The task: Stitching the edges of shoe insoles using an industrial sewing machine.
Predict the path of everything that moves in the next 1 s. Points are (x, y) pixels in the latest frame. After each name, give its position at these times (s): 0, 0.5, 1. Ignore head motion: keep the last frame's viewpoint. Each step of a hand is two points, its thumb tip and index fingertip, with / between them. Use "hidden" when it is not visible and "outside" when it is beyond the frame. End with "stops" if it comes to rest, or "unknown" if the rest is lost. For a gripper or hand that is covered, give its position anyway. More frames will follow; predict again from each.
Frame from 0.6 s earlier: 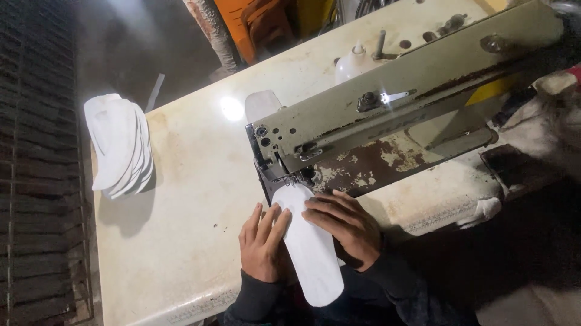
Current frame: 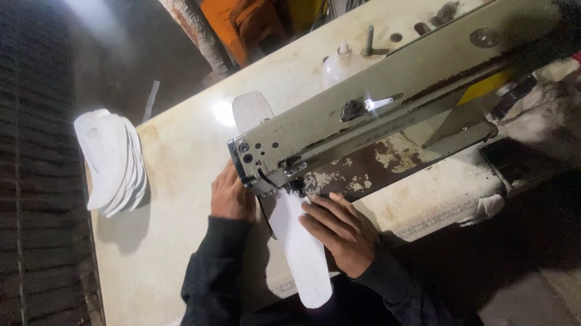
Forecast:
white shoe insole: (300, 245) (293, 232) (288, 225)
white shoe insole: (253, 115) (209, 158) (195, 184)
left hand: (248, 184)/(254, 162) (228, 177)/(214, 166) (212, 206)/(190, 195)
right hand: (319, 229)/(301, 217) (315, 238)/(302, 217) (316, 240)/(295, 224)

